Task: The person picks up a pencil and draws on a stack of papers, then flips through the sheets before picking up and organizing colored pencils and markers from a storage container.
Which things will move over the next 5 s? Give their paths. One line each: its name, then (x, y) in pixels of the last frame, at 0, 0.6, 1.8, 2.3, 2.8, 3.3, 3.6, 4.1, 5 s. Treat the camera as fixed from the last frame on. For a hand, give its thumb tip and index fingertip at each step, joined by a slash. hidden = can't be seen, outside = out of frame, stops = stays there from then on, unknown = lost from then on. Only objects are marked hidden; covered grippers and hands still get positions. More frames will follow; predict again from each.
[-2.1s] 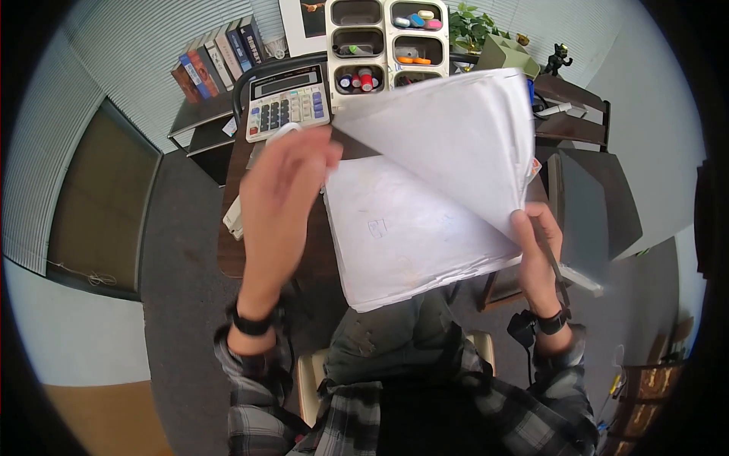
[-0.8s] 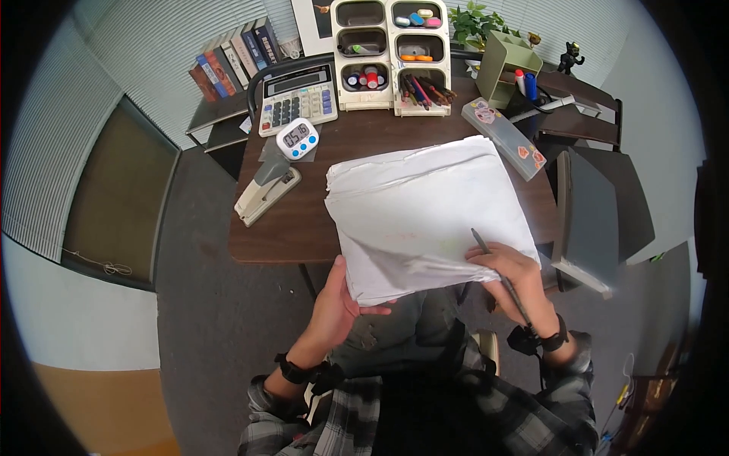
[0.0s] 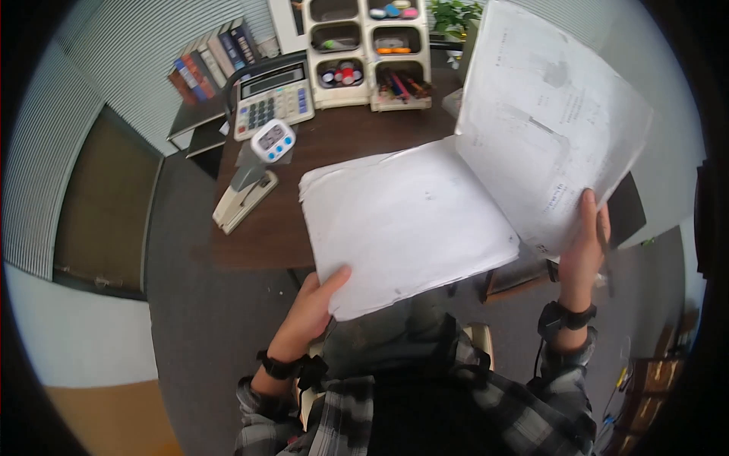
stack of white papers: (406, 228) (334, 195) (403, 203) (418, 235) (412, 241) (403, 244) (402, 218) (428, 190) (422, 167)
stack of white papers with printed back: (544, 125) (560, 132) (491, 180) (491, 180) (491, 180) hidden hidden hidden hidden
dark gray pencil: (603, 245) (602, 261) (543, 265) (542, 276) (528, 280) (490, 292) (531, 284) (538, 271) (522, 265)
left hand: (343, 267)/(359, 267) (239, 300)/(234, 275) (298, 284)/(300, 260) (326, 276)/(328, 275) (325, 273)/(332, 264) (295, 268)/(330, 262) (326, 273)/(359, 265) (353, 275)/(365, 262) (369, 267)/(380, 244)
right hand: (592, 195)/(579, 183) (600, 197)/(591, 183) (536, 228)/(539, 217) (531, 235)/(534, 223) (501, 275)/(513, 246) (463, 289)/(465, 270) (497, 250)/(495, 246) (503, 235)/(500, 234) (464, 239)/(459, 231)

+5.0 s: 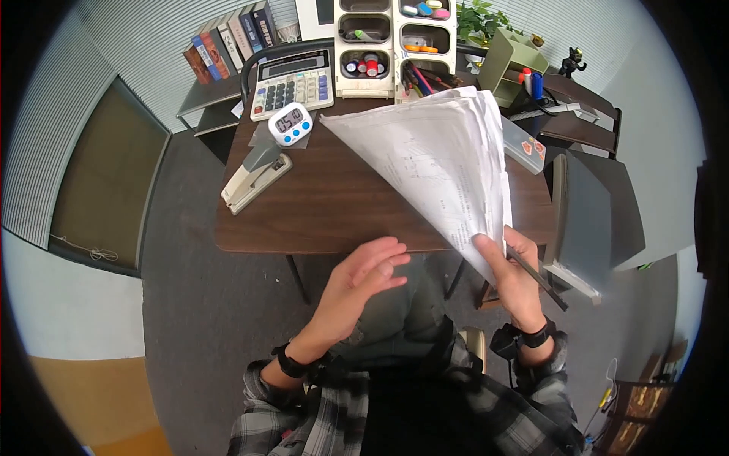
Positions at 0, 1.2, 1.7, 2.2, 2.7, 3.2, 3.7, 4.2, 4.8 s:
stack of white papers: (444, 165) (402, 228) (411, 244) (424, 188) (430, 224) (413, 196) stops
dark gray pencil: (531, 271) (529, 294) (519, 295) (543, 278) (536, 263) (529, 248) (520, 208) (496, 145) (441, 142)
left hand: (382, 260)/(393, 238) (296, 260)/(323, 241) (302, 274)/(323, 268) (335, 236)/(328, 204) (337, 194)/(340, 169) (339, 205)/(326, 177) (322, 190)/(302, 156) (398, 105)/(402, 110) (382, 106)/(385, 115)
right hand: (477, 241)/(472, 233) (520, 259)/(530, 256) (506, 275)/(521, 273) (536, 236)/(552, 247) (535, 205)/(543, 203) (523, 210)/(538, 217) (518, 184)/(527, 187) (457, 130)/(447, 139) (418, 132)/(419, 124)

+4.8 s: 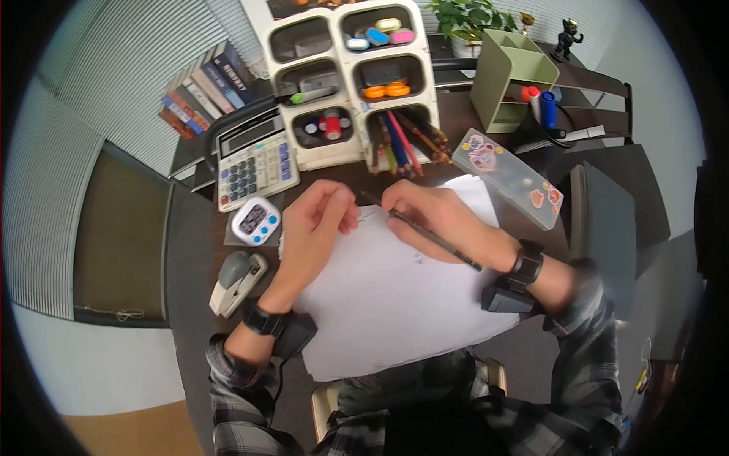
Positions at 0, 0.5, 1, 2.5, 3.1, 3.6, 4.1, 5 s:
dark gray pencil: (424, 233) (389, 230) (383, 225) (334, 185) (331, 170) (348, 160) (352, 156) (362, 161)
left hand: (345, 194)/(353, 200) (380, 229)/(377, 248) (379, 225)/(372, 234) (346, 200)/(335, 177) (358, 209)/(355, 186) (365, 211)/(372, 196) (366, 213)/(372, 194) (368, 213)/(367, 201)
right hand: (393, 224)/(393, 212) (381, 229)/(372, 210) (384, 227)/(358, 194) (367, 255)/(364, 222) (372, 240)/(384, 231) (376, 233)/(383, 226) (371, 230)/(378, 223) (391, 179)/(389, 195)

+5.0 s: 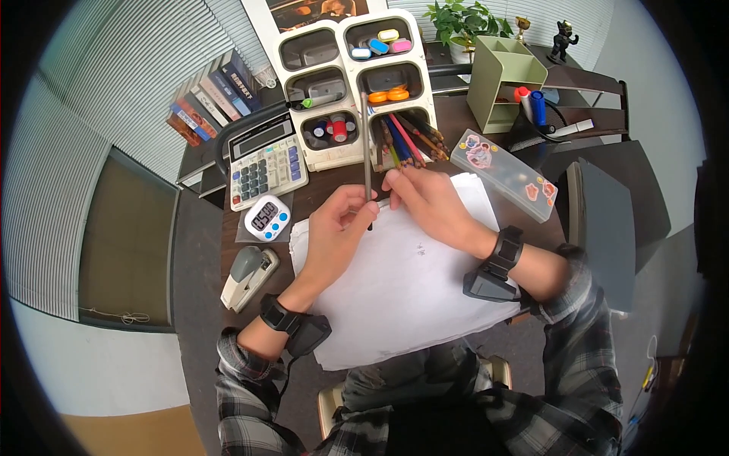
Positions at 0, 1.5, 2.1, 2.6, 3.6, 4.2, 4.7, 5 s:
left hand: (374, 207)/(373, 197) (360, 204)/(358, 178) (345, 178)/(346, 164) (401, 150)/(401, 131) (387, 166)/(375, 131) (384, 168)/(384, 138) stops
right hand: (394, 175)/(392, 191) (459, 120)/(451, 104) (429, 158)/(414, 125) (418, 162)/(413, 126) (413, 162)/(406, 133) stops

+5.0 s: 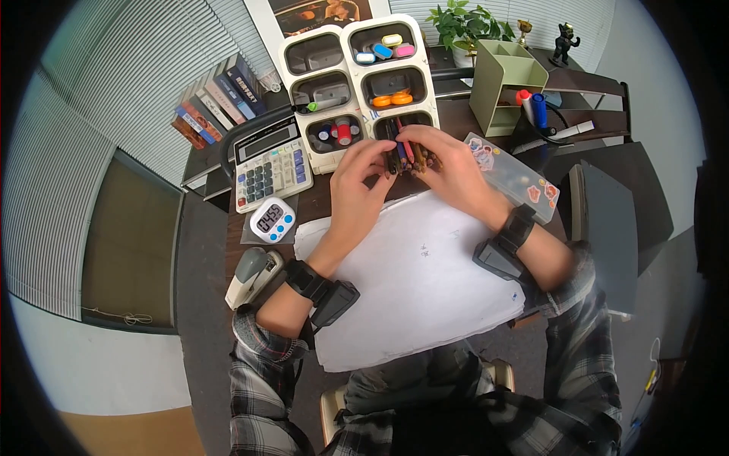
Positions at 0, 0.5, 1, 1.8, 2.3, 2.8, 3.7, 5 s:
bunch of white and black markers: (321, 104) (321, 104) (321, 104) (324, 103) (325, 101) (332, 100) (337, 99) (336, 94)
left hand: (387, 170)/(391, 143) (378, 165)/(378, 141) (348, 153)/(345, 133) (338, 136)/(325, 109) (336, 125)/(305, 98) (346, 112)/(316, 93) (349, 109)/(341, 91) (346, 100)/(343, 84)

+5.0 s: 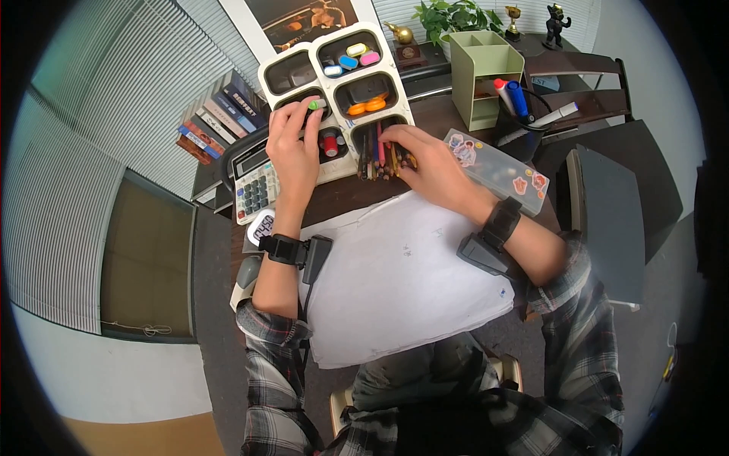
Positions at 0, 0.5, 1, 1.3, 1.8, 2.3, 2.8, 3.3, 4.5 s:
bunch of white and black markers: (311, 108) (284, 105) (278, 150) (316, 204) (357, 238) (361, 227) (364, 220) (364, 223) (342, 232)
left hand: (319, 114)/(314, 99) (266, 106)/(260, 105) (231, 151)/(247, 142) (276, 175)/(295, 168) (341, 211)/(353, 204) (352, 212)/(359, 199) (347, 201)/(365, 203) (344, 196)/(367, 199) (342, 195)/(369, 204)

